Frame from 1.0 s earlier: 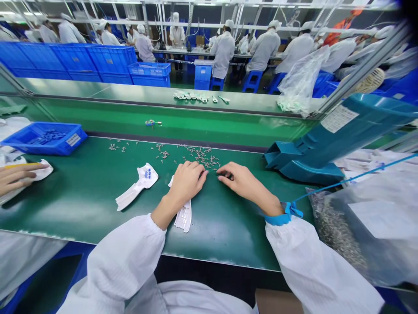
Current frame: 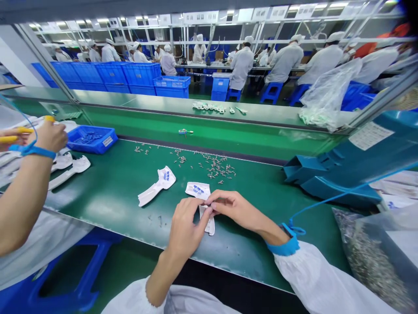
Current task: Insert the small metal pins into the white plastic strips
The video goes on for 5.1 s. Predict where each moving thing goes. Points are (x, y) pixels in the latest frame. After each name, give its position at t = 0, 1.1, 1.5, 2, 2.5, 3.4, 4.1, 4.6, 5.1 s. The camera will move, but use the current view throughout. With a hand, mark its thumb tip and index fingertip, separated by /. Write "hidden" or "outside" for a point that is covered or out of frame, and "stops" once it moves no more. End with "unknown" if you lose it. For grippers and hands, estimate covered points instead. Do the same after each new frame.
white plastic strip with blue marks: (205, 205) (203, 205) (201, 205) (198, 205) (197, 203) (192, 172) (253, 129) stops
white plastic strip with blue marks: (159, 185) (159, 185) (159, 185) (159, 185) (159, 185) (159, 185) (160, 188) (211, 201) (211, 201)
left hand: (208, 209)/(208, 205) (209, 215)/(207, 201) (214, 224)/(205, 196) (215, 225)/(205, 196) (215, 225)/(205, 198) (182, 201)/(185, 186) (152, 204)/(152, 198) (212, 225)/(212, 214) (209, 223)/(215, 211)
right hand: (212, 204)/(208, 203) (211, 206)/(207, 198) (211, 207)/(201, 206) (214, 204)/(204, 206) (215, 205)/(215, 208) (201, 174)/(202, 181) (235, 169)/(229, 166) (236, 170)/(232, 170) (232, 176)/(228, 176)

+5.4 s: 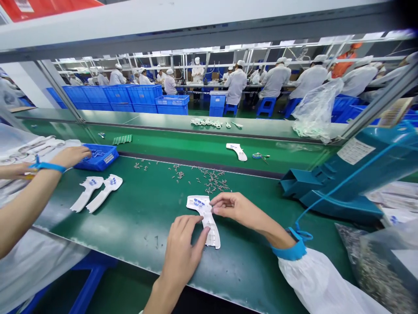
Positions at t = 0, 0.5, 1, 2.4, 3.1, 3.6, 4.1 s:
left hand: (204, 229)/(206, 220) (204, 225)/(205, 221) (212, 236)/(207, 213) (212, 238)/(207, 217) (211, 236)/(207, 216) (204, 229)/(204, 232) (209, 233)/(207, 221)
right hand: (212, 211)/(210, 208) (207, 217)/(206, 219) (211, 220)/(210, 225) (213, 223)/(214, 219) (243, 197)/(239, 196) (196, 226)/(204, 225) (206, 223)/(213, 227)

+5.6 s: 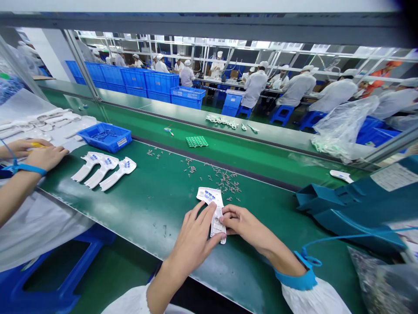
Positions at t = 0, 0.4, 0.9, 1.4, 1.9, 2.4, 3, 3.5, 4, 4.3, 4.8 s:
white plastic strip with blue marks: (217, 213) (225, 194) (326, 176) stops
white plastic strip with blue marks: (120, 173) (120, 173) (120, 173) (126, 172) (186, 202) (219, 215) stops
left hand: (222, 234)/(219, 206) (216, 223)/(210, 195) (214, 224)/(213, 202) (133, 187)/(124, 179) (192, 232)/(195, 216) (218, 235)/(217, 211) (222, 239)/(219, 214) (220, 237)/(219, 212) (221, 238)/(219, 214) (221, 222)/(221, 211) (221, 217)/(224, 216)
right hand: (216, 216)/(218, 217) (228, 199)/(227, 198) (240, 181)/(236, 174) (248, 194)/(242, 191) (250, 190)/(246, 192) (220, 216)/(222, 223) (219, 219)/(223, 217) (256, 196)/(253, 192) (248, 197)/(244, 198) (226, 214)/(225, 216) (225, 212)/(225, 214)

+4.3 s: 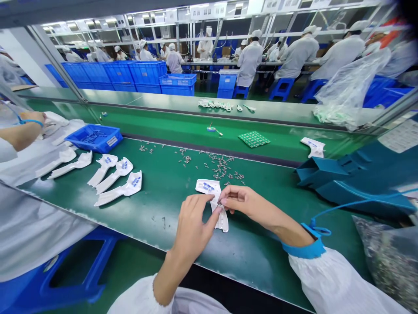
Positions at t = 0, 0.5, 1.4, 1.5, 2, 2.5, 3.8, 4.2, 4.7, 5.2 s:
white plastic strip with blue marks: (216, 201) (217, 202) (216, 201) (216, 201) (216, 202) (216, 202) (217, 199) (215, 199) (217, 194) (236, 138)
left hand: (216, 209)/(216, 199) (216, 204)/(220, 203) (216, 206)/(220, 208) (216, 207)/(220, 209) (222, 210)/(223, 207) (214, 205)/(216, 207) (226, 216)/(217, 195) (221, 216)/(218, 194) (219, 209)/(212, 188) (165, 191)/(169, 179)
right hand: (219, 201)/(220, 203) (219, 199)/(220, 201) (253, 179)/(248, 174) (243, 184)/(242, 181) (222, 201)/(223, 192) (217, 202)/(217, 202) (214, 201)/(219, 203) (210, 208)/(212, 210) (210, 199)/(216, 199) (257, 161)/(252, 160)

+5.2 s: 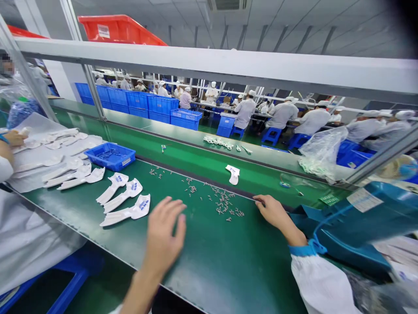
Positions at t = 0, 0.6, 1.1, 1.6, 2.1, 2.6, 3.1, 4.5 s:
white plastic strip with blue marks: (130, 212) (162, 229) (211, 246) stops
left hand: (182, 220)/(186, 208) (166, 239)/(166, 230) (239, 220)/(242, 215) (241, 216)/(238, 218) (241, 210)/(237, 222) (241, 216)/(241, 217) (242, 208)/(238, 219) (242, 210)/(235, 223)
right hand: (259, 202)/(254, 200) (265, 210)/(260, 207) (246, 214)/(243, 211) (242, 214)/(241, 210) (247, 218)/(239, 208) (246, 216)/(245, 205) (248, 218)/(247, 206) (247, 218)/(242, 206)

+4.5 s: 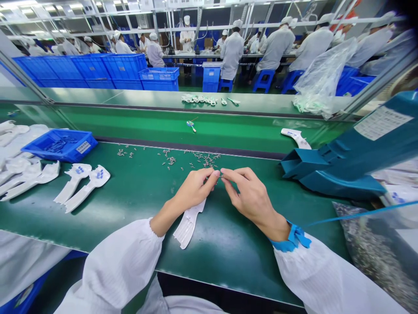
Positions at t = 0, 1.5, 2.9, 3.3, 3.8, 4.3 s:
white plastic strip with blue marks: (190, 217) (190, 217) (190, 217) (189, 212) (186, 203) (184, 215)
left hand: (220, 172)/(214, 188) (223, 174)/(222, 171) (205, 195)/(213, 193) (195, 212)/(199, 201) (185, 218)/(194, 211) (185, 224)/(187, 210)
right hand: (226, 181)/(217, 170) (229, 179)/(227, 167) (224, 185)/(219, 187) (203, 205)/(199, 210) (194, 214)/(198, 222) (190, 217)/(190, 221)

